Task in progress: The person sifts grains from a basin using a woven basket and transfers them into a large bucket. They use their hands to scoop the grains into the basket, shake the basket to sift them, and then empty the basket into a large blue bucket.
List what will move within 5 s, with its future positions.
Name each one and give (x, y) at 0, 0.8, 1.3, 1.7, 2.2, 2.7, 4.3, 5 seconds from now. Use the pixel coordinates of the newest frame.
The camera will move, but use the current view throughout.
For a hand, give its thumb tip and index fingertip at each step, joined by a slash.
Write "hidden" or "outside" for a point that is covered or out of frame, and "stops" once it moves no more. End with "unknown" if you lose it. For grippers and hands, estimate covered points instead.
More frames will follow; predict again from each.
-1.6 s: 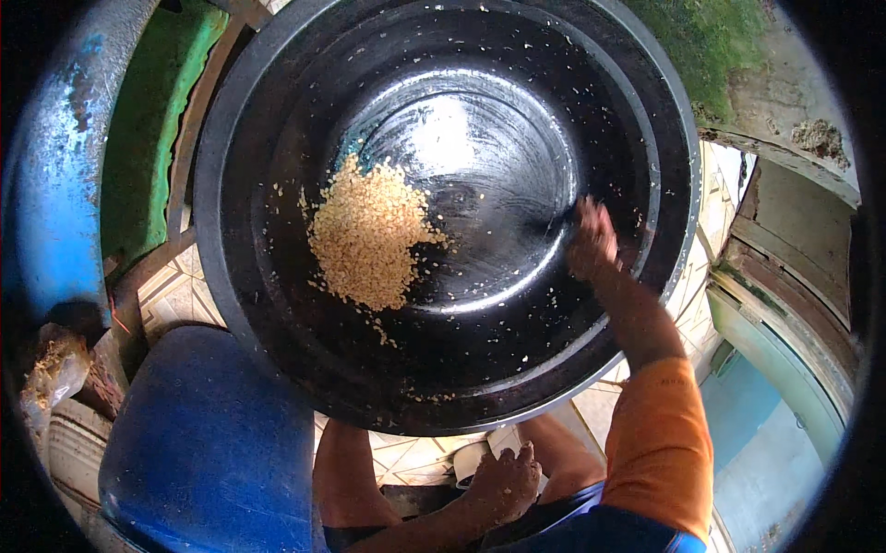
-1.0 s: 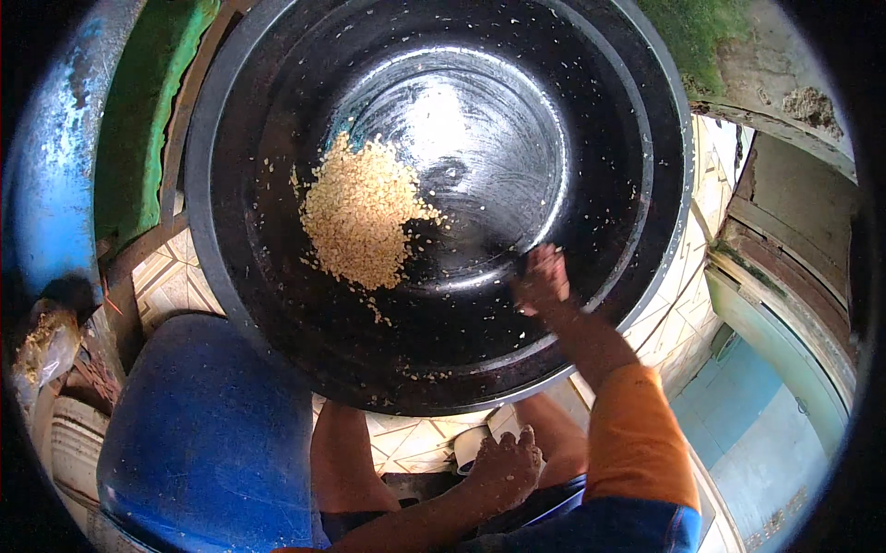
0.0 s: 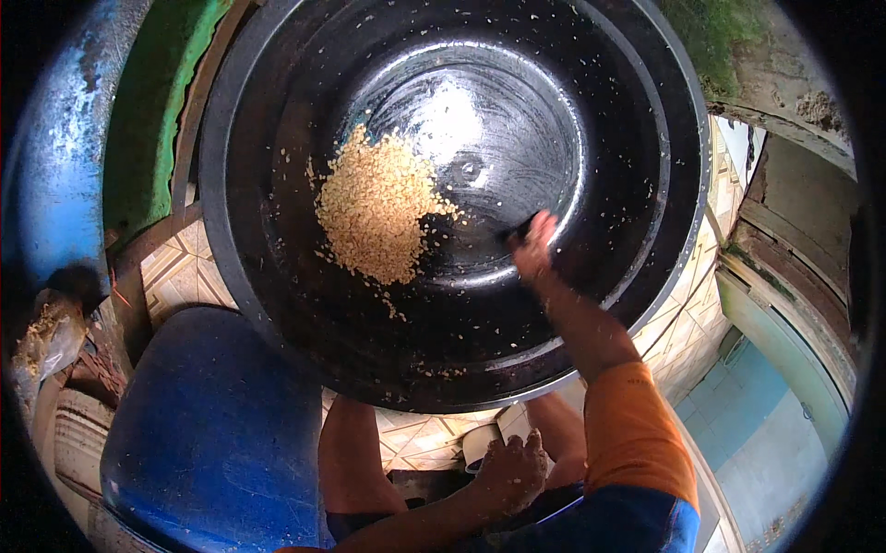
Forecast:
right hand: (510, 240)/(529, 215) (477, 131)/(506, 109) (373, 162)/(361, 146) (350, 82)/(363, 66) (343, 253)/(336, 215) (357, 127)/(331, 83) (447, 199)/(444, 185) (484, 233)/(485, 214)

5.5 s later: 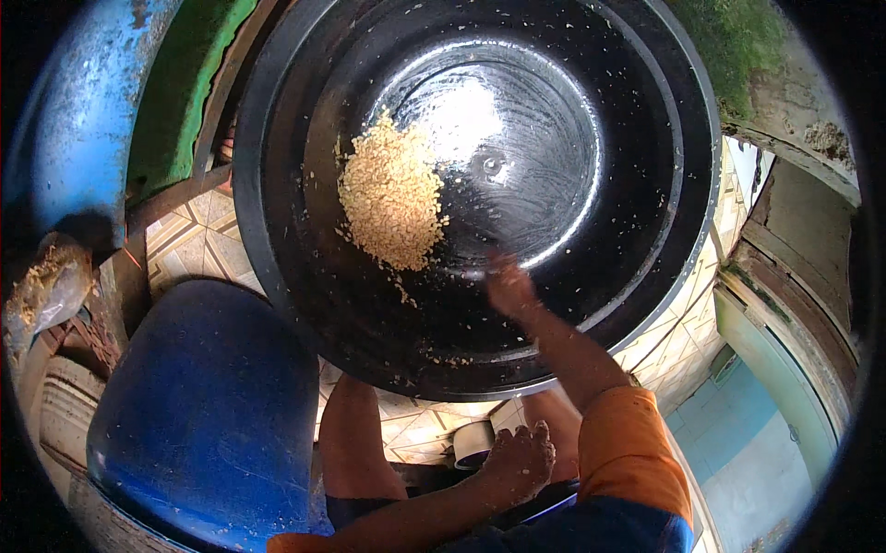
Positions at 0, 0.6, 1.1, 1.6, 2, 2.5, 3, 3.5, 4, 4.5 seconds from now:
small round woven basket: hidden hidden hidden hidden hidden hidden hidden hidden (260, 518) (282, 434)
left hand: (538, 466)/(537, 443) (550, 464)/(545, 449) (532, 477)/(530, 459) (516, 479)/(512, 458) (517, 477)/(513, 457) (462, 473)/(459, 446) (334, 531)/(320, 505) outside/(295, 541) (257, 538)/(241, 526) (320, 464)/(312, 450)
right hand: (484, 276)/(489, 263) (469, 285)/(467, 279) (432, 300)/(423, 287) (438, 341)/(420, 332) (454, 354)/(432, 343) (483, 372)/(482, 341) (573, 426)/(580, 413) (660, 388)/(655, 378) (667, 445)/(662, 433) (681, 539)/(694, 508)

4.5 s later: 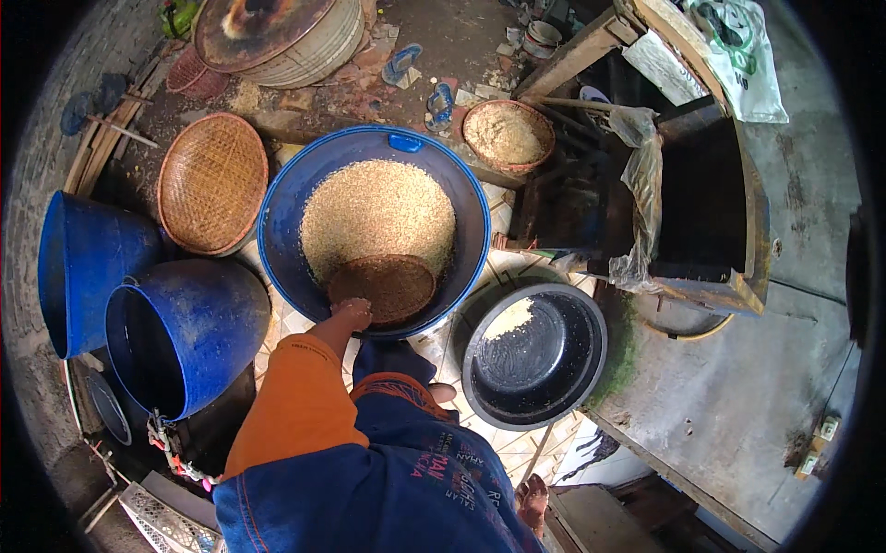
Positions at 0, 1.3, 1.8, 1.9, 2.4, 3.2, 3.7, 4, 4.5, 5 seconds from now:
small round woven basket: (382, 288) (394, 251) (356, 240) (352, 225) (397, 226) (565, 406) (566, 425) (564, 412) (534, 392) (534, 361)
left hand: (366, 319)/(362, 309) (368, 242)/(366, 241) (319, 208)/(325, 214) (320, 196)/(324, 199) (389, 253)/(386, 244) (529, 452)/(538, 439) (530, 445)/(537, 444) (528, 435)/(543, 433) (484, 406)/(489, 399) (474, 417)/(473, 414)
right hand: (531, 478)/(532, 474) (491, 493)/(493, 486) (490, 455)/(490, 451) (487, 454)/(488, 450) (484, 454)/(483, 450) (548, 472)/(539, 459) (566, 478)/(550, 458) (539, 455)/(534, 447) (528, 420)/(537, 420) (530, 396)/(537, 395)

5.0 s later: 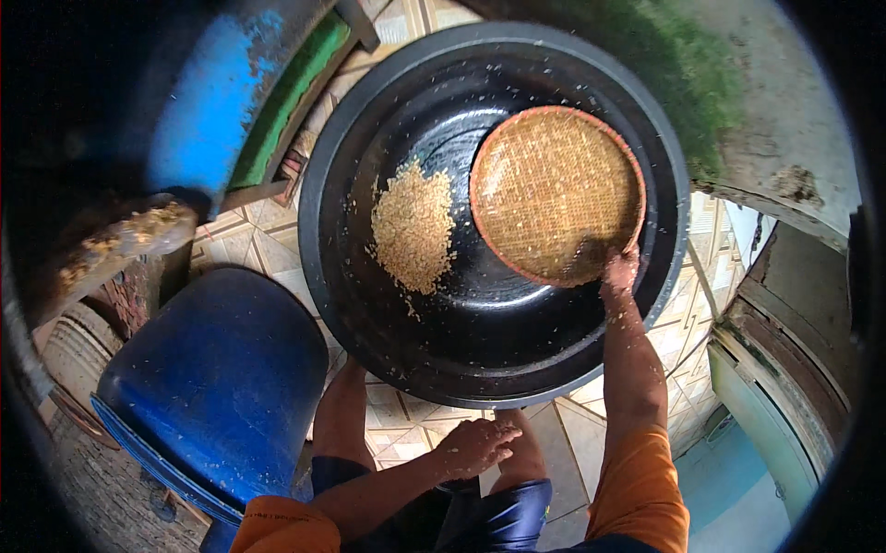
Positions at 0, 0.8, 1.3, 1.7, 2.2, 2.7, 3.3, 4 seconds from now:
small round woven basket: (556, 196) (522, 197) stops
pile of pale yellow grains: (413, 229) (413, 226) (416, 223) (402, 229) (410, 226) (403, 231) (406, 248) (414, 242)
left hand: (509, 452)/(516, 431) (506, 475)/(504, 464) (502, 477)/(503, 456) (499, 479)/(495, 463) (505, 474)/(500, 467) (499, 476)/(492, 469) (499, 467)/(501, 454) (503, 480)/(507, 459)
right hand: (610, 247)/(619, 233) (434, 246)/(444, 235) (418, 220)/(409, 226) (406, 219)/(382, 226) (552, 220)/(530, 211) (416, 192)/(438, 175) (386, 228)/(392, 220) (416, 244)/(422, 245)

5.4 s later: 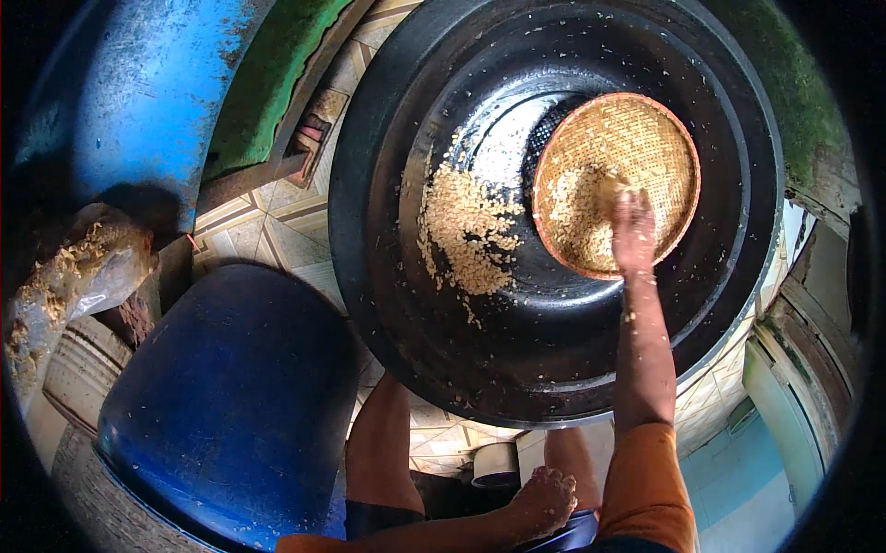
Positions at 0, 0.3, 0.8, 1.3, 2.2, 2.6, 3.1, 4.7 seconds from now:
pile of pale yellow grains: (467, 228) (448, 228) (440, 219) (441, 247) (453, 232) (437, 235) (444, 230) (448, 229)
left hand: (571, 500)/(563, 496) (567, 501)/(559, 494) (558, 503)/(557, 489) (562, 506)/(557, 495) (572, 498)/(582, 473) (554, 512)/(548, 497) (570, 506)/(563, 494) (575, 495)/(580, 469)
right hand: (623, 199)/(621, 185) (483, 253)/(496, 225) (444, 222)/(455, 193) (442, 236)/(440, 211) (448, 226)/(457, 227) (442, 216)/(421, 226) (551, 220)/(524, 216) (481, 238)/(514, 215)

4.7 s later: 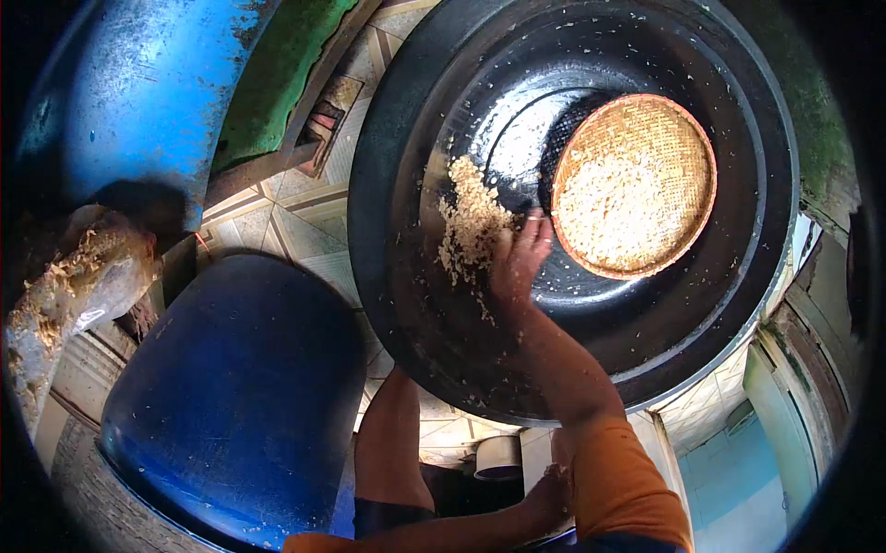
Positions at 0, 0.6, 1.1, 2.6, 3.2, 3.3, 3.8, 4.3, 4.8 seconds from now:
pile of pale yellow grains: (472, 221) (461, 216) (466, 226) (468, 229) (500, 255) (545, 245) (470, 245) (459, 229) (456, 233)
left hand: (583, 495)/(589, 469) (570, 506)/(574, 482) (564, 510)/(562, 498) (583, 486)/(585, 472) (571, 511)/(568, 502) (574, 512)/(570, 503) (579, 501)/(581, 491) (576, 504)/(581, 487) (563, 515)/(562, 509)
right hand: (506, 233)/(541, 211) (464, 211)/(492, 174) (457, 216)/(469, 178) (452, 213)/(457, 213) (514, 227)/(500, 230) (565, 219)/(547, 218) (549, 174)/(558, 156) (461, 234)/(471, 210) (480, 242)/(485, 210)

